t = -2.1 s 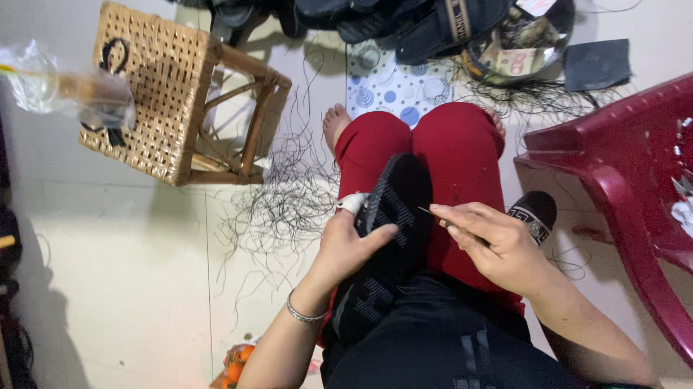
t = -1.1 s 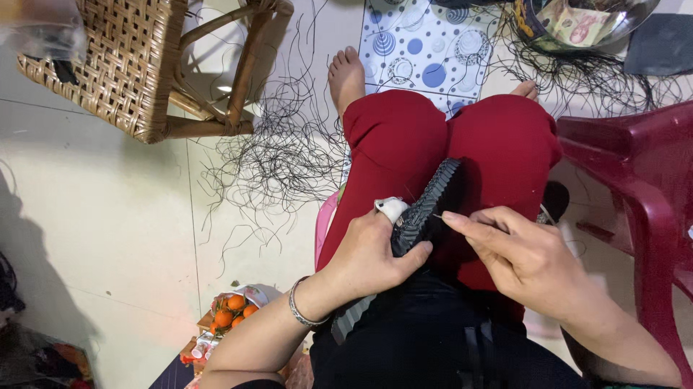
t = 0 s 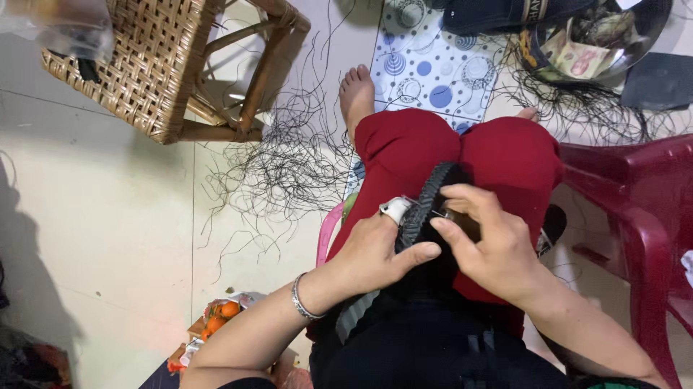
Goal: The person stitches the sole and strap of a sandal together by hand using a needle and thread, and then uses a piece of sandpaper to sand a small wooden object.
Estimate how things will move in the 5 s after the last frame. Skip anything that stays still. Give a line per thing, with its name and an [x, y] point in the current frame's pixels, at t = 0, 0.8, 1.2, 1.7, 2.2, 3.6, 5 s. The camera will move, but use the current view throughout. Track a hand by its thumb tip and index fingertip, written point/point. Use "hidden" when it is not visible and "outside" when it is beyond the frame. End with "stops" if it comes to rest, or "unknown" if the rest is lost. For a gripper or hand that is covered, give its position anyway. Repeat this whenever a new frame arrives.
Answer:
black Chanel slide sandal: [409, 243] [410, 257] [407, 260] [402, 266] [427, 258] [456, 248] [422, 255]
wooden-handled stitching awl: [457, 219] [465, 230] [461, 228] [461, 230] [479, 251] [499, 258] hidden
black stitching thread: hidden hidden hidden hidden [403, 266] [471, 249] [491, 285]
left hand: [437, 247]/[409, 215] [404, 221]/[402, 217] [414, 265]/[408, 265] [418, 238]/[418, 219] [421, 261]/[446, 239] [460, 261]/[468, 207] [444, 237]/[444, 190]
right hand: [437, 217]/[444, 191] [455, 234]/[459, 206] [454, 233]/[455, 206] [453, 233]/[453, 210] [460, 259]/[488, 218] [505, 254]/[487, 238] [524, 348]/[513, 352]

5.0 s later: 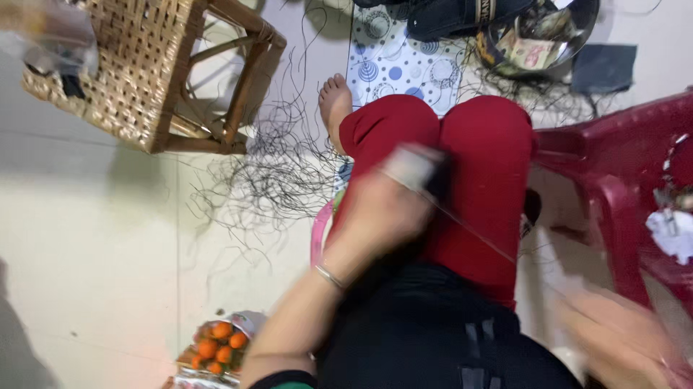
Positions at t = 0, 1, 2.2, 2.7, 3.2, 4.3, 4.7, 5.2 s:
black Chanel slide sandal: [412, 221] [396, 236] [376, 226] [416, 246] [422, 245] [426, 253] [421, 238] [433, 207]
wooden-handled stitching awl: hidden [495, 249] hidden hidden hidden hidden [527, 229] [548, 160]
small thread snips: [665, 210] [665, 210] [665, 198] [684, 190] hidden [449, 209] [499, 217] [533, 163]
left hand: [429, 202]/[422, 158] [421, 202]/[428, 164] [367, 176]/[370, 178] [432, 203]/[432, 204] [414, 188]/[420, 189] [427, 198]/[429, 204] [423, 312]/[396, 278] [420, 248]/[422, 256]
right hand: [514, 281]/[506, 293] [499, 216]/[472, 257] [646, 215]/[674, 208] [672, 203]/[685, 199] unknown

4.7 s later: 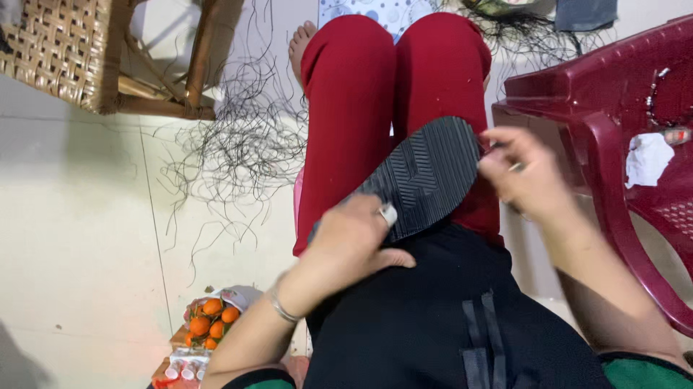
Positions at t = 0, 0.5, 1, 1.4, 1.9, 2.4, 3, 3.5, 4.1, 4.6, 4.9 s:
black Chanel slide sandal: [406, 186] [419, 150] [424, 148] [420, 147] [416, 162] [418, 133] [408, 110] [412, 116] [411, 115] [409, 116] [403, 112]
wooden-handled stitching awl: [516, 168] [542, 84] [470, 230] [449, 225] [536, 196] [535, 204] [500, 192] [492, 196] [493, 196] [494, 195] [487, 202]
small thread snips: [491, 146] [533, 54] [455, 209] [492, 186] [533, 162] [513, 173] [486, 172] [479, 177] [481, 176] [479, 168] [484, 174]
left hand: [411, 256]/[381, 224] [406, 187]/[408, 198] [416, 175]/[414, 193] [413, 174]/[410, 185] [215, 197]/[164, 187] [429, 204]/[421, 138] [388, 169]/[376, 118] [402, 165]/[387, 109] [393, 154]/[384, 112] [384, 143]/[382, 108] [377, 140]/[375, 106]
right hand: [482, 157]/[487, 133] [512, 65]/[519, 30] [448, 214]/[468, 194] [445, 206]/[455, 196] [548, 147]/[527, 144] [524, 171]/[509, 161] [466, 182]/[480, 145] [452, 185]/[467, 149] [464, 179]/[469, 151] [469, 175]/[469, 149] [452, 191]/[465, 147]

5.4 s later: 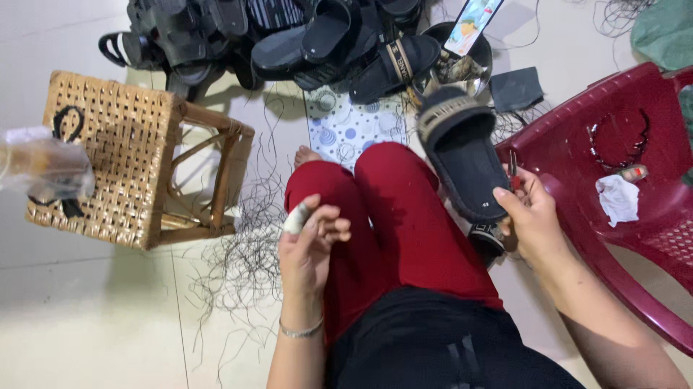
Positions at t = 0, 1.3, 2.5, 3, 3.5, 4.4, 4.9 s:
black Chanel slide sandal: [463, 155] outside stops
wooden-handled stitching awl: [511, 238] [543, 130] hidden [528, 119] [493, 116] [504, 105] [511, 98]
small thread snips: [514, 176] [546, 95] [563, 174] [580, 175] stops
dark gray sandpaper sheet: [515, 89] [515, 89] [515, 89] [515, 89] [517, 83] [516, 90] [559, 55]
left hand: [317, 223]/[317, 197] [306, 220]/[314, 206] [330, 212]/[337, 199] [331, 211]/[338, 199] unknown
right hand: [495, 192]/[506, 169] [533, 97]/[534, 88] [570, 171]/[580, 167] [538, 81]/[530, 83] [510, 82]/[519, 88] [500, 109]/[521, 112] [536, 78]/[534, 83]

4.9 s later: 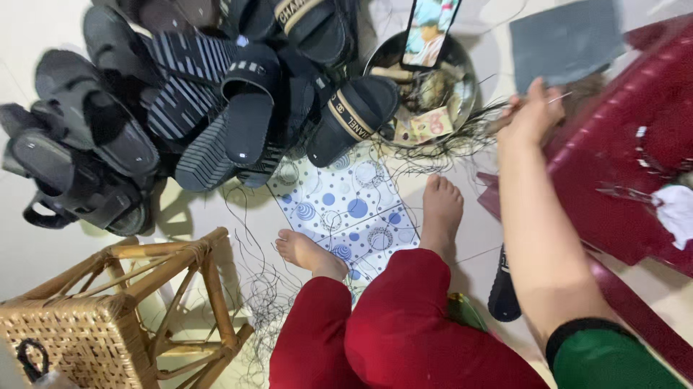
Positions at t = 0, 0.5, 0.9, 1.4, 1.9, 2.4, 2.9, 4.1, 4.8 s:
wooden-handled stitching awl: [509, 117] [477, 377] [454, 355] [402, 333] [391, 345] [391, 335] [396, 335] [400, 308] [399, 320]
dark gray sandpaper sheet: [565, 43] [360, 351] [309, 331] [329, 305] [335, 298] [343, 288] [350, 280] stops
left hand: [290, 335]/[298, 330] outside [311, 368]/[320, 343] [329, 331]/[338, 311] [335, 318]/[350, 299] [343, 308]/[359, 296] [353, 296]/[369, 286] [359, 290]/[375, 284] [358, 296]/[371, 290]
right hand: [538, 84]/[536, 91] [431, 369]/[440, 371] [442, 337]/[455, 277] [393, 328]/[393, 320] [392, 338]/[388, 340] [397, 332]/[393, 334] [402, 332]/[395, 333] [405, 319]/[404, 320] [406, 324]/[402, 326]

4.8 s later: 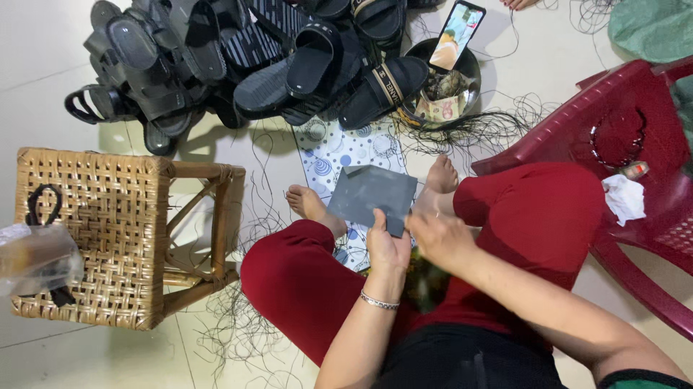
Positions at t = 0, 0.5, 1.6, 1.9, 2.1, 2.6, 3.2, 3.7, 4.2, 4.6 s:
wooden-handled stitching awl: [414, 219] [408, 225] [410, 226] [449, 202] [461, 213] [446, 219] [441, 230] [413, 223] [404, 228] [410, 212]
dark gray sandpaper sheet: [372, 198] [373, 201] [373, 198] [389, 186] [417, 192] [432, 179] [379, 184] [375, 192] [370, 199] [371, 197]
left hand: [377, 206]/[386, 209] [379, 210]/[386, 214] [376, 208]/[382, 212] [391, 198]/[391, 200] [416, 205]/[416, 208] [443, 222]/[429, 183] [381, 200]/[377, 206] [380, 203]/[379, 202] [373, 205]/[379, 205] [369, 206]/[378, 203]
right hand: [419, 223]/[415, 224] [418, 225]/[418, 227] [413, 231]/[415, 231] [442, 197]/[442, 175] [447, 191]/[446, 182] [438, 198]/[433, 203] [426, 203]/[426, 204] [415, 225]/[412, 224] [411, 229]/[406, 229] [409, 220]/[406, 223]

